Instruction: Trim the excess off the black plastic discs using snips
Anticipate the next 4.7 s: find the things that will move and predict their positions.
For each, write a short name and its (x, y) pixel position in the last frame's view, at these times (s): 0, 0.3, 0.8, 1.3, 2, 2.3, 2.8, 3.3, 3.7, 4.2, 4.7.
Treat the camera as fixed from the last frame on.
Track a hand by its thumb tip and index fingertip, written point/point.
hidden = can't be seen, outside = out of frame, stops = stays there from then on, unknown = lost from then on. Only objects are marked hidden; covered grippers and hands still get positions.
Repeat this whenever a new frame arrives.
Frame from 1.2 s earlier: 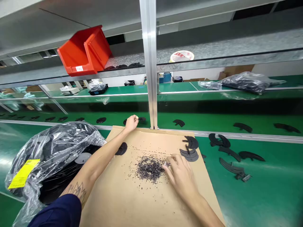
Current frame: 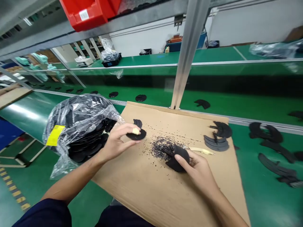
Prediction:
stack of black plastic discs: (178, 159) (175, 158) (167, 163) (167, 161) (167, 160) (167, 160) (168, 164) (169, 163) (167, 164) (165, 168) (165, 169)
left hand: (140, 141)/(139, 133) (168, 160)/(176, 155) (163, 156)/(169, 150) (160, 150)/(159, 147) (162, 151)/(158, 150) (161, 150)/(156, 151) (165, 155)/(158, 155) (166, 159)/(166, 152) (166, 164)/(170, 153) (165, 165)/(169, 158) (166, 166)/(169, 161)
right hand: (175, 152)/(172, 154) (176, 157)/(169, 149) (168, 159)/(167, 161) (167, 160)/(168, 158) (167, 160)/(169, 158) (167, 161)/(168, 158) (168, 159)/(169, 163) (169, 161)/(170, 166) (170, 164)/(164, 162) (170, 165)/(165, 164) (168, 166)/(164, 166)

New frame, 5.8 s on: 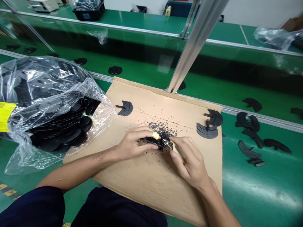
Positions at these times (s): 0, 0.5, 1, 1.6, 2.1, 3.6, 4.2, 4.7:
yellow-handled snips: (172, 146) (169, 150) (169, 146) (169, 160) (175, 152) (178, 143) (179, 140) (182, 140)
stack of black plastic discs: (151, 142) (154, 145) (154, 144) (161, 147) (161, 149) (161, 139) (156, 78) (131, 78)
stack of black plastic discs: (182, 86) (182, 86) (182, 86) (182, 86) (182, 86) (182, 86) (182, 86) (172, 80)
left hand: (159, 146)/(159, 138) (160, 150)/(160, 143) (160, 144)/(160, 139) (157, 146)/(162, 142) (153, 142)/(163, 140) (155, 135)/(155, 136) (147, 85)/(149, 81) (169, 85)/(167, 82)
right hand: (171, 150)/(167, 137) (168, 153)/(164, 142) (168, 147)/(167, 136) (167, 155)/(162, 149) (174, 149)/(168, 140) (173, 142)/(174, 134) (176, 138)/(179, 136) (177, 139)/(180, 139)

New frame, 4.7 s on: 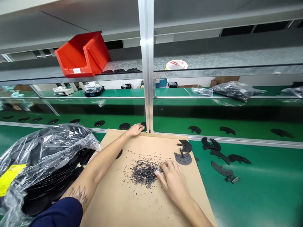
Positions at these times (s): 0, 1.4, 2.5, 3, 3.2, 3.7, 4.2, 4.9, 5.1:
stack of black plastic discs: (143, 125) (150, 171) (142, 176) (141, 176) (140, 175) (139, 181) (138, 181) (130, 170) (130, 169)
left hand: (145, 127)/(144, 125) (96, 150)/(99, 149) (142, 174)/(144, 165) (142, 175)/(143, 172) (143, 177)/(143, 172) (143, 185)/(146, 176) (142, 185)/(146, 176) (138, 173)/(138, 167) (139, 172)/(139, 167)
right hand: (156, 169)/(160, 169) (149, 170)/(150, 171) (144, 177)/(148, 181) (144, 177)/(146, 178) (144, 178)/(145, 179) (144, 183)/(145, 189) (142, 184)/(146, 193) (156, 177)/(160, 161) (157, 170)/(158, 163)

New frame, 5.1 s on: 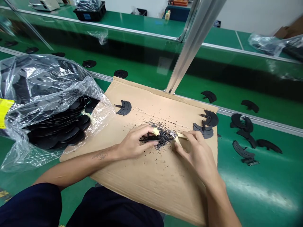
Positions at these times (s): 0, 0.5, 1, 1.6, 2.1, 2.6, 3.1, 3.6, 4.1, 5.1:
yellow-handled snips: (179, 140) (172, 146) (172, 148) (178, 143) (178, 154) (174, 147) (173, 149) (173, 148) (173, 152) (187, 146)
stack of black plastic discs: (150, 138) (151, 140) (151, 141) (152, 137) (157, 143) (157, 144) (156, 147) (157, 147) (156, 150) (139, 73)
left hand: (157, 140)/(158, 134) (157, 142)/(161, 137) (159, 146)/(160, 140) (156, 137)/(157, 131) (151, 137)/(162, 138) (153, 139)/(161, 138) (156, 143)/(162, 142) (154, 141)/(162, 141) (154, 143)/(161, 144) (148, 74)/(147, 71)
right hand: (176, 140)/(178, 132) (169, 147)/(170, 135) (169, 149)/(167, 139) (168, 144)/(172, 136) (172, 150)/(169, 143) (174, 144)/(169, 138) (175, 145)/(169, 138) (173, 145)/(170, 138) (175, 145)/(169, 145) (177, 141)/(179, 139)

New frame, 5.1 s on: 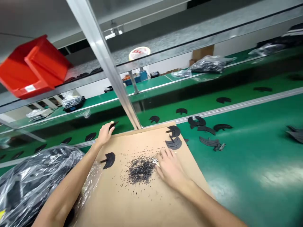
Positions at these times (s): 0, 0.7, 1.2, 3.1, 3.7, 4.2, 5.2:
yellow-handled snips: (157, 162) (155, 171) (156, 172) (148, 157) stops
stack of black plastic discs: (113, 125) (106, 133) stops
stack of black plastic discs: (154, 119) (154, 124) (152, 125) (144, 162) (136, 174) (135, 170) (136, 175)
left hand: (114, 126)/(113, 124) (161, 128)/(158, 129) (158, 127)/(151, 131) (139, 169)/(140, 165) (132, 170)/(134, 162) (126, 165)/(128, 158) (133, 171)/(130, 171)
right hand: (156, 162)/(157, 160) (148, 175)/(158, 166) (147, 176)/(158, 168) (138, 164)/(141, 159) (137, 175)/(141, 172) (137, 171)/(143, 172) (136, 178)/(143, 176)

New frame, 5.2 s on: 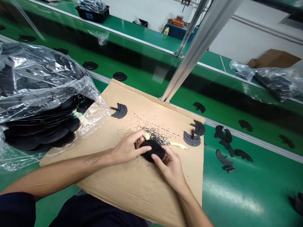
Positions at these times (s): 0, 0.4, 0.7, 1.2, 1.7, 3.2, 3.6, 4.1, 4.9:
yellow-handled snips: (176, 144) (176, 144) (176, 144) (176, 144) (176, 144) (176, 144) (176, 144) (170, 146) (164, 153)
stack of black plastic discs: (152, 150) (153, 151) (153, 152) (152, 152) (151, 156) (143, 160) (147, 149) (142, 140) (145, 145)
left hand: (150, 144)/(146, 141) (151, 146)/(150, 141) (152, 147)/(150, 143) (154, 154)/(152, 147) (153, 157)/(156, 152) (149, 157)/(147, 157) (153, 160)/(155, 150) (149, 142)/(153, 137) (149, 147)/(154, 144)
right hand: (152, 153)/(154, 152) (152, 153)/(154, 153) (153, 152)/(155, 155) (154, 154)/(155, 156) (153, 156)/(153, 160) (155, 158)/(150, 157) (159, 154)/(155, 152) (168, 149)/(169, 139) (161, 154)/(161, 143)

